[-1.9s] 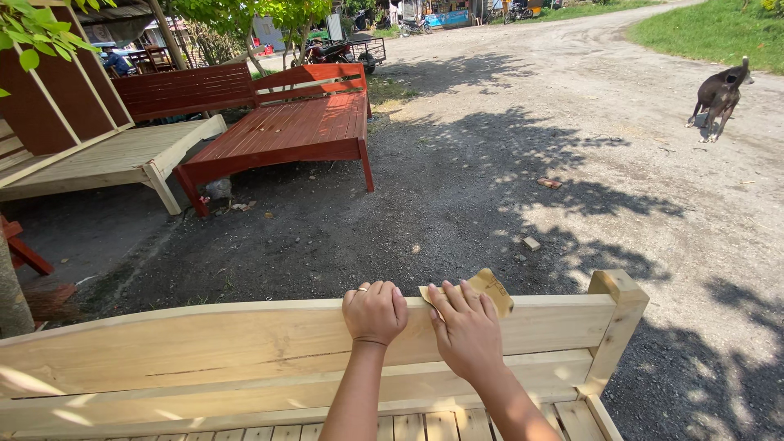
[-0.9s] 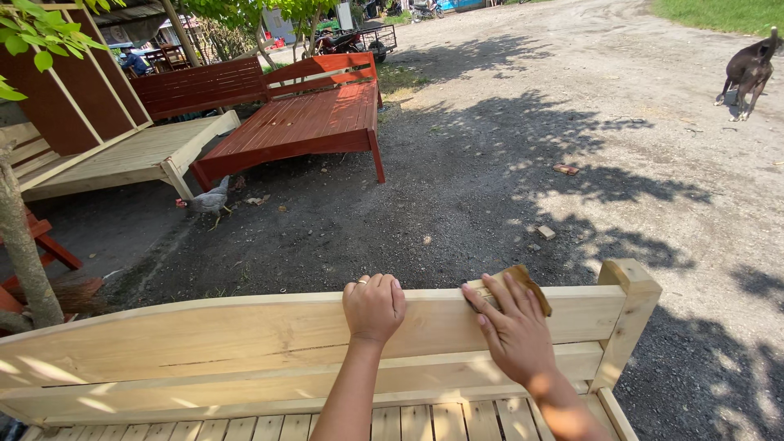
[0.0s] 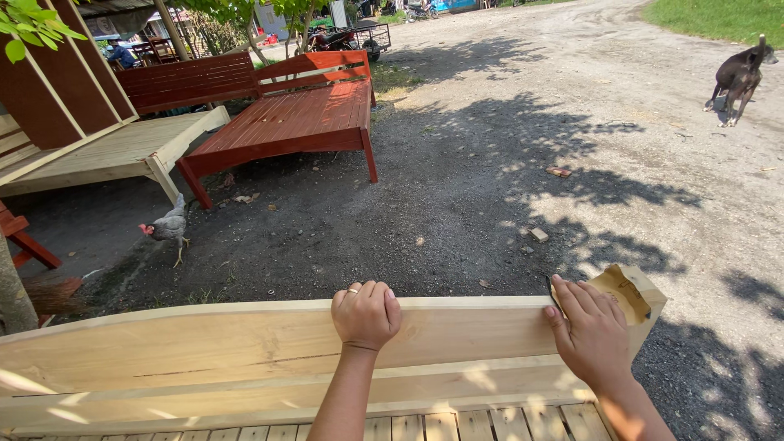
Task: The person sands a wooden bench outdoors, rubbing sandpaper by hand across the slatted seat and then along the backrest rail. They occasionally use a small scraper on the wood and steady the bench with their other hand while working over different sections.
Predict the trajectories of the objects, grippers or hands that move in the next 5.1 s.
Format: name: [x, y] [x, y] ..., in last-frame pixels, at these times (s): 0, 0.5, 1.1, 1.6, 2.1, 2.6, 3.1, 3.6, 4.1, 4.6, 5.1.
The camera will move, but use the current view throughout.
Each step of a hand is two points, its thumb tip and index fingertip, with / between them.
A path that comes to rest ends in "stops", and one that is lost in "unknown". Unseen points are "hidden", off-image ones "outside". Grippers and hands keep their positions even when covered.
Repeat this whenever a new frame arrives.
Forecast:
tan and black sandpaper sheet: [609, 293] [544, 292] [471, 292] [482, 292] [610, 289] [579, 286] [496, 290] [459, 293] [448, 294] [522, 293] [507, 280]
right hand: [532, 303]/[536, 274] [494, 319]/[486, 288] [453, 319]/[447, 290] [454, 315]/[458, 281] [539, 294]/[542, 273] [526, 300]/[524, 273] [477, 318]/[471, 286] [453, 319]/[446, 288] [436, 323]/[430, 293] [493, 316]/[495, 287] [467, 303]/[470, 284]

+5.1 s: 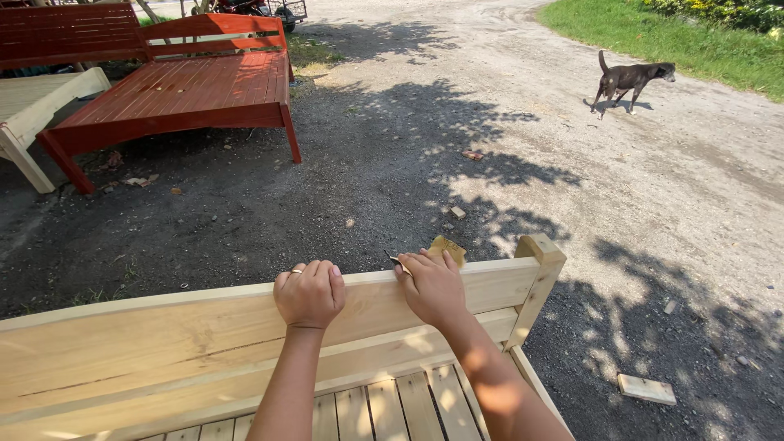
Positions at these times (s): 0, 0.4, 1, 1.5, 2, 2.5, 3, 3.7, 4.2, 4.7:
tan and black sandpaper sheet: [439, 254] [425, 256] [388, 254] [399, 266] [438, 254] [507, 282] [553, 256] [518, 236] stops
left hand: [332, 266]/[330, 278] [335, 265]/[330, 278] [333, 261]/[331, 271] [325, 259]/[322, 272] [348, 285]/[323, 283] [386, 307]/[369, 274] [499, 300]/[474, 280] stops
right hand: [404, 277]/[405, 260] [388, 279]/[385, 255] [364, 281]/[357, 255] [390, 293]/[387, 257] [396, 267]/[395, 250] [520, 289]/[514, 280] [524, 257]/[520, 233] [523, 252]/[517, 234] [523, 253]/[520, 231] [521, 248]/[515, 238]

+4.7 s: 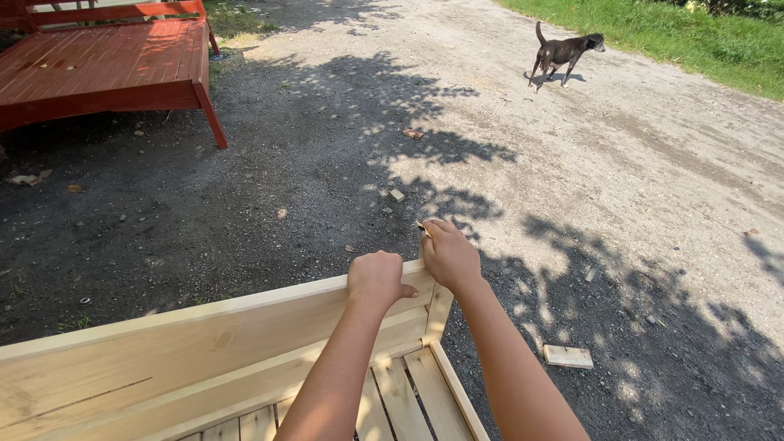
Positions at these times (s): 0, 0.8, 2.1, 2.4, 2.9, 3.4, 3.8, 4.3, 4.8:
tan and black sandpaper sheet: [426, 228] [495, 308] [433, 226] [463, 257] [464, 248] [327, 284] [443, 267] [338, 281] [273, 292]
left hand: [417, 300]/[391, 280] [414, 301]/[387, 281] [412, 299]/[387, 279] [413, 299]/[387, 281] [331, 314]/[299, 286] [184, 281]/[186, 286] [180, 294]/[188, 299] [181, 294]/[186, 304] [187, 289]/[190, 301]
right hand: [433, 243]/[429, 230] [496, 273]/[491, 297] [433, 241]/[431, 225] [433, 262]/[431, 234] [423, 272]/[414, 251] [286, 308]/[281, 269] [374, 274]/[367, 251] [293, 304]/[281, 271] [243, 322]/[230, 286]

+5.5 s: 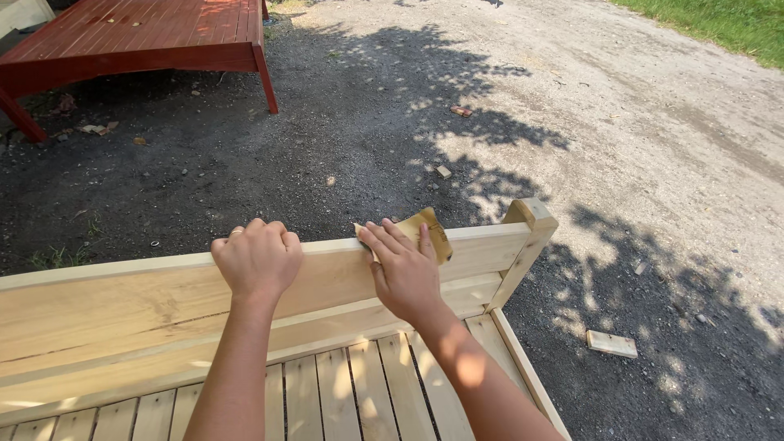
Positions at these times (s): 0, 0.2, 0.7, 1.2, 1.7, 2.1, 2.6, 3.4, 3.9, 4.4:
tan and black sandpaper sheet: [410, 238] [533, 243] [522, 245] [492, 236] [439, 234] [458, 236] [497, 244] [530, 252] [510, 254] [490, 251]
left hand: [278, 232]/[278, 243] [276, 233]/[279, 244] [401, 264]/[371, 235] [409, 270]/[368, 259] [402, 268]/[370, 261] [409, 271]/[367, 262] stops
right hand: [382, 255]/[371, 228] [470, 240]/[467, 217] [461, 250]/[456, 221] [446, 246]/[437, 223] [413, 248]/[405, 232] [428, 252]/[422, 229] [452, 260]/[446, 232] [470, 260]/[469, 232] [472, 256]/[473, 229] [461, 260]/[459, 232]

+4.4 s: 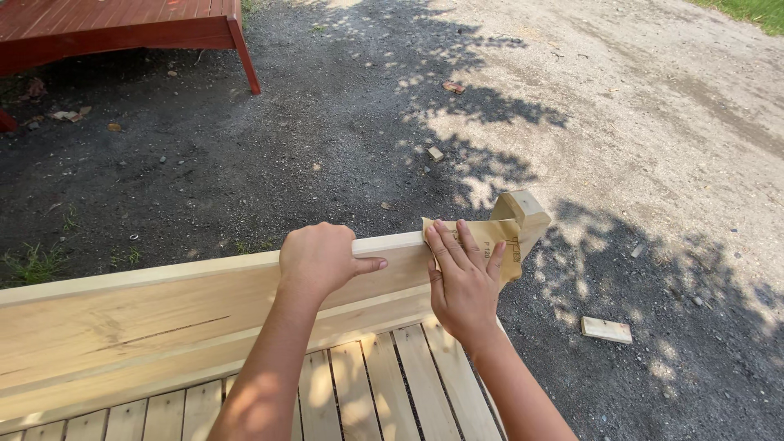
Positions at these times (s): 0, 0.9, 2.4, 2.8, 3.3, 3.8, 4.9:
tan and black sandpaper sheet: [478, 246] [443, 262] [464, 268] [466, 266] [467, 269] [466, 271] [534, 239]
left hand: [389, 271]/[340, 263] [365, 285]/[345, 261] stops
right hand: [447, 256]/[445, 226] [399, 282]/[398, 256] [448, 256]/[481, 236] [450, 260]/[481, 242] [457, 265]/[479, 253] [451, 272]/[472, 261] [517, 247]/[537, 238]

